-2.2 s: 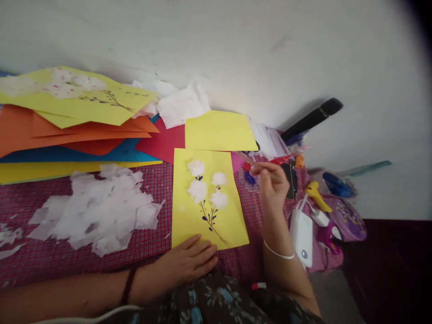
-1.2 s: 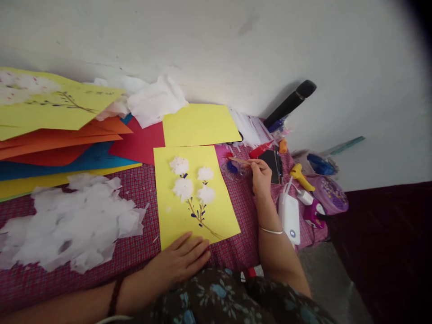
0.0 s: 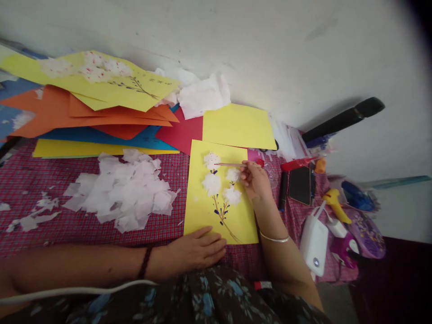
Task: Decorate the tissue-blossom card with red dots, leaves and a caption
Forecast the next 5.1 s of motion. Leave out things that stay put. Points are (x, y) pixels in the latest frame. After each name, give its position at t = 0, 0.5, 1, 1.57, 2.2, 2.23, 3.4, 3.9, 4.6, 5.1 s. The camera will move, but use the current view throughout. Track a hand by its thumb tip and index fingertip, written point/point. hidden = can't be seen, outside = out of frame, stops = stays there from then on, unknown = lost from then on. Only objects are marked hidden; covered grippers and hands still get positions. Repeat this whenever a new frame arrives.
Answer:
thin wooden paintbrush: (234, 165) (231, 164) (232, 168) (238, 163) (236, 161) (236, 160) (233, 164) (241, 164) (280, 166) (280, 165)
right hand: (248, 161)/(245, 163) (245, 161)/(242, 162) (244, 163)/(241, 164) (251, 163)/(249, 163) (249, 161)/(247, 162) (249, 162)/(247, 162) (243, 169)/(243, 167) (255, 172)/(254, 170) (294, 167)/(290, 167) (296, 167)/(293, 168)

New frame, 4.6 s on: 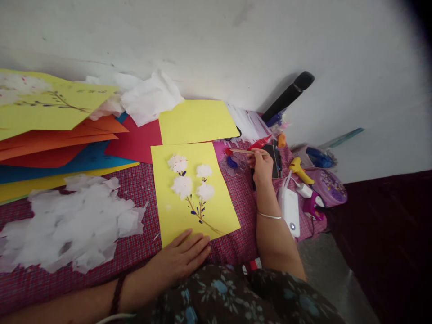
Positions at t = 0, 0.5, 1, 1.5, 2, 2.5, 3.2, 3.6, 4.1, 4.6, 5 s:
thin wooden paintbrush: (245, 151) (244, 151) (222, 161) (218, 166) (223, 158) (223, 161) (227, 161) (226, 162) (224, 164) (247, 152) (242, 153)
right hand: (256, 149)/(254, 150) (257, 149)/(255, 150) (233, 154)/(233, 157) (229, 157)/(228, 160) (233, 153)/(232, 156) (235, 154)/(234, 157) (237, 153)/(236, 157) (236, 152)/(235, 157) (234, 154)/(234, 158) (260, 149)/(259, 151) (253, 150)/(252, 151)

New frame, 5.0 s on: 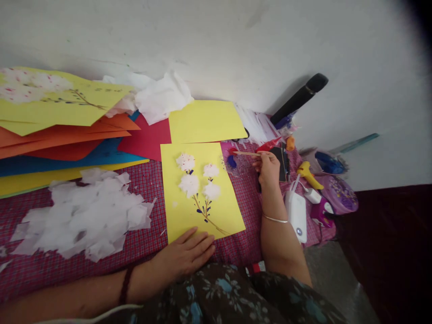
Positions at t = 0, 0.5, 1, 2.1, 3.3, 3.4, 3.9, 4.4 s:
thin wooden paintbrush: (249, 154) (233, 165) (238, 162) (251, 154) (230, 165) (226, 168) (229, 164) (253, 153)
right hand: (261, 151)/(260, 153) (247, 152)/(245, 158) (251, 150)/(250, 157) (266, 148)/(263, 153) (242, 153)/(241, 159) (236, 156)/(236, 161) (241, 156)/(238, 160) (269, 148)/(265, 152)

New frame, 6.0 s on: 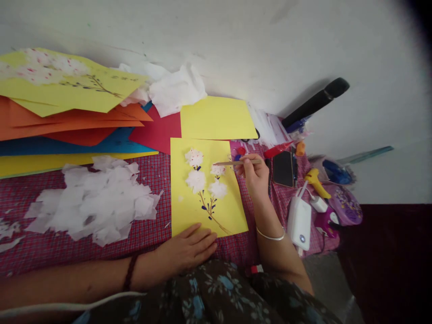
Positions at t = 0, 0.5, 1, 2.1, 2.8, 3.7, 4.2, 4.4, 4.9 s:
thin wooden paintbrush: (234, 163) (232, 166) (237, 165) (258, 153) (223, 172) (217, 173) (214, 176) (216, 176) (219, 171)
left hand: (204, 254)/(215, 246) (202, 254)/(215, 247) (202, 254)/(215, 247) (196, 248)/(213, 245) (197, 273)/(217, 252) (196, 274)/(217, 251) (198, 276)/(218, 251) (200, 279)/(218, 250) (199, 275)/(218, 250)
right hand: (245, 158)/(242, 160) (244, 159)/(241, 162) (250, 156)/(248, 160) (268, 153)/(264, 152) (238, 163)/(236, 166) (227, 165)/(227, 167) (225, 167)/(225, 169) (227, 168)/(227, 170) (231, 165)/(229, 168)

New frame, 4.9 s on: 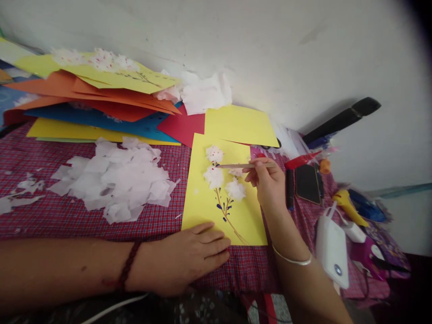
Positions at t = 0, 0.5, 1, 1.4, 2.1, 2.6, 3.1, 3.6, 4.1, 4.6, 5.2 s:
thin wooden paintbrush: (242, 166) (238, 167) (276, 157) (284, 159) (275, 160) (246, 169) (245, 167) (243, 167) (240, 167) (242, 165) (235, 168)
left hand: (207, 285)/(232, 257) (209, 285)/(233, 257) (195, 274)/(231, 259) (185, 265)/(230, 256) (201, 280)/(231, 257) (208, 294)/(231, 257) (205, 294)/(232, 256) (204, 294)/(232, 256) (204, 292)/(232, 257) (207, 294)/(234, 256) (209, 292)/(232, 256)
right hand: (256, 160)/(252, 163) (254, 159)/(251, 163) (288, 155)/(285, 158) (296, 158)/(293, 159) (295, 157)/(289, 160) (261, 155)/(257, 164) (258, 155)/(256, 163) (258, 156)/(255, 163) (256, 156)/(253, 163) (258, 157)/(255, 162) (245, 162)/(242, 165)

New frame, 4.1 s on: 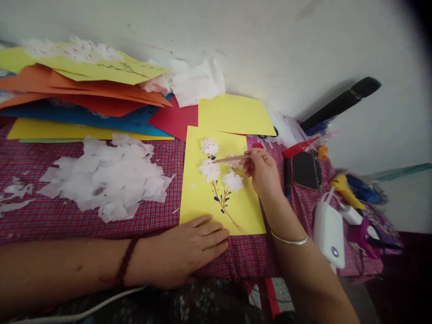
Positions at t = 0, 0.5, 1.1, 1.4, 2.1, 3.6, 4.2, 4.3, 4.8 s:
thin wooden paintbrush: (236, 158) (238, 157) (231, 159) (234, 158) (236, 159) (239, 161) (232, 169) (230, 166) (246, 159)
right hand: (252, 146)/(249, 153) (253, 147)/(251, 152) (240, 153)/(238, 156) (249, 151)/(247, 153) (249, 152)/(248, 154) (252, 150)/(251, 154) (243, 155)/(242, 160) (242, 155)/(242, 160) (260, 147)/(259, 152)

